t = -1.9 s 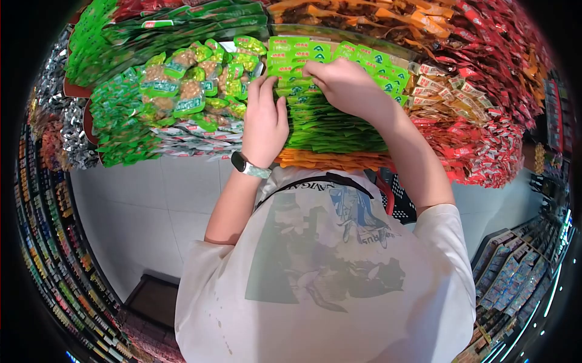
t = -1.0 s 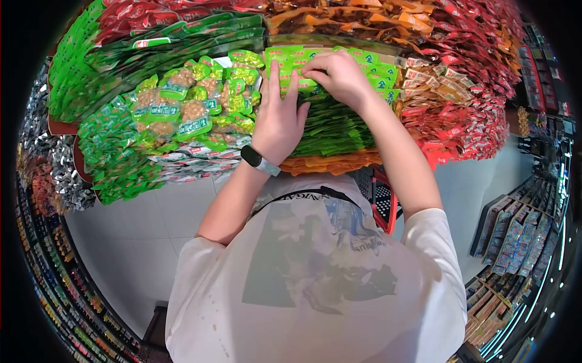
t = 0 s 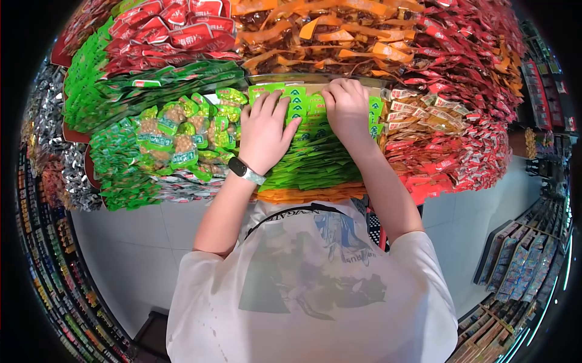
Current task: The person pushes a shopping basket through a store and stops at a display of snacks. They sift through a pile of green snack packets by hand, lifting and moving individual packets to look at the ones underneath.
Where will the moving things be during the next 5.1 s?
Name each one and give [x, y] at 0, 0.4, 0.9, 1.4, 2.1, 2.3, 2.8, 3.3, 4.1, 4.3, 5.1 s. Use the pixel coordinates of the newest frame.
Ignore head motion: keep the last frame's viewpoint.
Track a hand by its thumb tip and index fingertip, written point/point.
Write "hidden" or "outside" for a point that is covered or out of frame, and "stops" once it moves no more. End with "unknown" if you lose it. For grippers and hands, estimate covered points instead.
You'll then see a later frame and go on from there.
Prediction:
green snack packet: [320, 91] [330, 84] [314, 84] [290, 90] [312, 89] [312, 89] [312, 89] [321, 81] [304, 88] stops
left hand: [295, 120]/[286, 99] [293, 122]/[287, 103] [288, 122]/[288, 105] [288, 122]/[288, 107] [313, 121]/[312, 108] [294, 132]/[298, 120] [287, 142]/[291, 124] [292, 115]/[295, 99] [257, 133]/[265, 110] [259, 153]/[256, 124] [267, 173]/[269, 163]
right hand: [324, 91]/[327, 92] [354, 81]/[354, 75] [333, 88]/[325, 79] [324, 94]/[307, 85] [357, 99]/[353, 86] [356, 125]/[353, 112] [335, 140]/[333, 134] [346, 83]/[344, 75] [318, 94]/[312, 85] [314, 133]/[310, 125] [302, 186]/[300, 182]

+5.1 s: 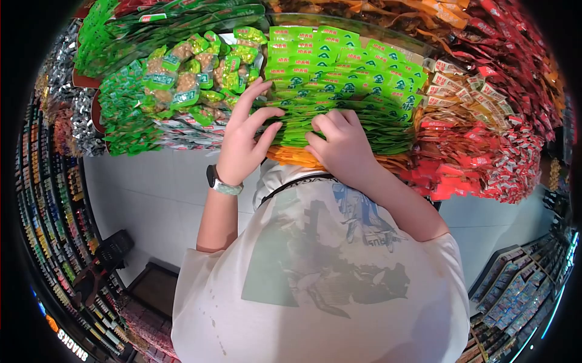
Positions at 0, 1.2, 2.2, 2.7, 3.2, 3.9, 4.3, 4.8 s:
green snack packet: hidden [336, 133] [327, 122] [325, 100] [327, 104] [329, 117] stops
green snack packet: hidden [341, 124] [341, 90] [336, 78] [332, 79] [332, 93] stops
left hand: [276, 123]/[281, 112] [342, 148]/[345, 100] [321, 125]/[332, 111] [315, 107]/[318, 95] [316, 111]/[321, 102] [312, 123]/[320, 109] stops
right hand: [316, 148]/[315, 141] [356, 115]/[354, 104] [366, 89]/[358, 80] [365, 51]/[358, 46] [348, 45]/[350, 43] [357, 51]/[356, 45] [364, 56]/[365, 51] [373, 37]/[361, 25]

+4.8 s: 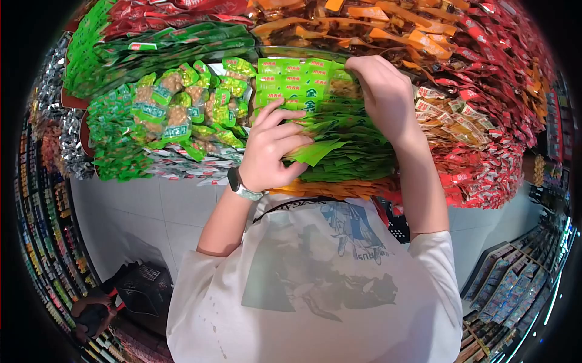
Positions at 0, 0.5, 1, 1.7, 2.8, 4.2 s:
green snack packet: [314, 152] [313, 152] [312, 153] [324, 173] [316, 180] [329, 169]
green snack packet: [318, 127] [318, 127] [318, 129] [365, 123] [335, 106] [353, 109]
green snack packet: [346, 83] [340, 82] [331, 83] hidden hidden hidden
left hand: [300, 157]/[309, 144] [300, 157]/[309, 142] [299, 160]/[307, 144] [323, 174]/[334, 156] [306, 179]/[309, 169] [309, 174]/[315, 158]
right hand: [360, 74]/[350, 63] [358, 75]/[346, 63] [332, 88]/[331, 83] [383, 123]/[378, 110] [326, 101]/[325, 98] [379, 110]/[371, 99]

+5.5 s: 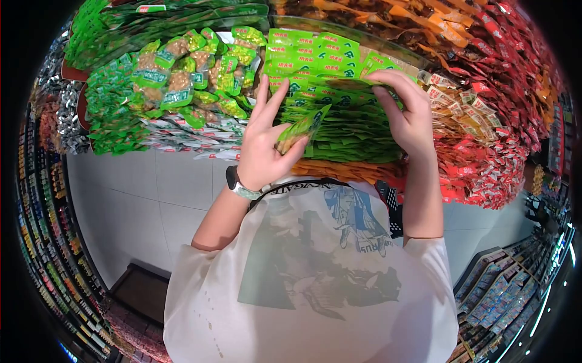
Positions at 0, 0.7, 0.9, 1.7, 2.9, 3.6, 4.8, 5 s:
green snack packet: [303, 130] [299, 135] [295, 137] [295, 139] [383, 134] [381, 119] [392, 111] [395, 110]
green snack packet: [350, 84] [329, 92] [326, 91] [317, 92] hidden hidden hidden hidden
left hand: [300, 139]/[305, 125] [297, 143]/[299, 126] [294, 145]/[296, 128] [293, 145]/[289, 136] [295, 110]/[300, 99] [257, 100]/[267, 93] [286, 105]/[292, 93] [294, 104]/[293, 99]
right hand: [375, 90]/[368, 79] [320, 93]/[321, 93] [329, 93]/[323, 92] [315, 103]/[312, 100] [381, 143]/[384, 123] [385, 128]/[379, 111] [387, 116]/[382, 101] [387, 116]/[384, 101]

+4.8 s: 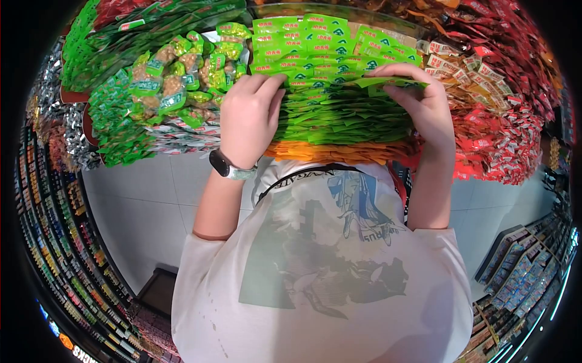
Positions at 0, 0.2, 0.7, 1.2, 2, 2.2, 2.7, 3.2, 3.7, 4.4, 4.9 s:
green snack packet: hidden hidden [270, 79] [236, 133] [236, 130] [236, 130] [236, 130] [245, 129] [254, 134] [255, 119] [252, 119]
green snack packet: [389, 83] [394, 82] [392, 82] [372, 76] [331, 82] [339, 74] [351, 68] [319, 84] [332, 90] [342, 82] [339, 86]
left hand: [278, 92]/[282, 79] [286, 90]/[284, 85] [275, 79]/[275, 79] [227, 100]/[234, 98] [259, 85]/[255, 85] [258, 86]/[254, 86] [257, 87]/[253, 87] [254, 85]/[249, 83] [290, 96]/[296, 84] [289, 98]/[304, 88] [287, 95]/[299, 90]
right hand: [385, 89]/[377, 74] [386, 89]/[380, 74] [383, 88]/[378, 72] [367, 84]/[359, 66] [336, 89]/[324, 77] [343, 79]/[332, 67] [348, 75]/[338, 60] [317, 90]/[311, 76] [334, 96]/[324, 84] [346, 87]/[348, 75] [343, 89]/[344, 91]

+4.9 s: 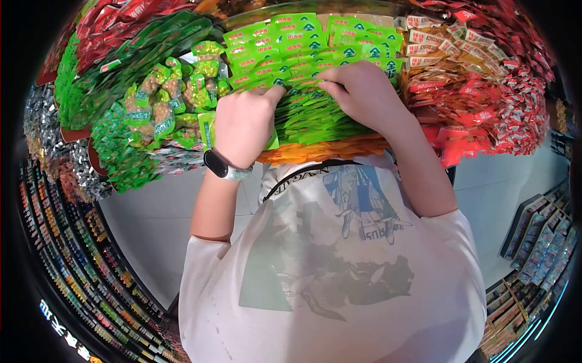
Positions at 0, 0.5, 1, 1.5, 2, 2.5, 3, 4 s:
green snack packet: [238, 131] [218, 135] [355, 87] [373, 101] [376, 119] stops
left hand: [268, 102]/[279, 94] [162, 97]/[182, 95] [274, 87]/[277, 77] [279, 148]/[275, 144] [263, 152]/[262, 149] [252, 161]/[252, 156] [272, 161]/[270, 158] [313, 162]/[304, 133]
right hand: [322, 84]/[326, 86] [318, 90]/[323, 85] [349, 102]/[352, 75] [378, 110]/[373, 92] [381, 129]/[382, 106] [380, 128]/[381, 112] [378, 131]/[379, 116] [379, 128]/[381, 110]

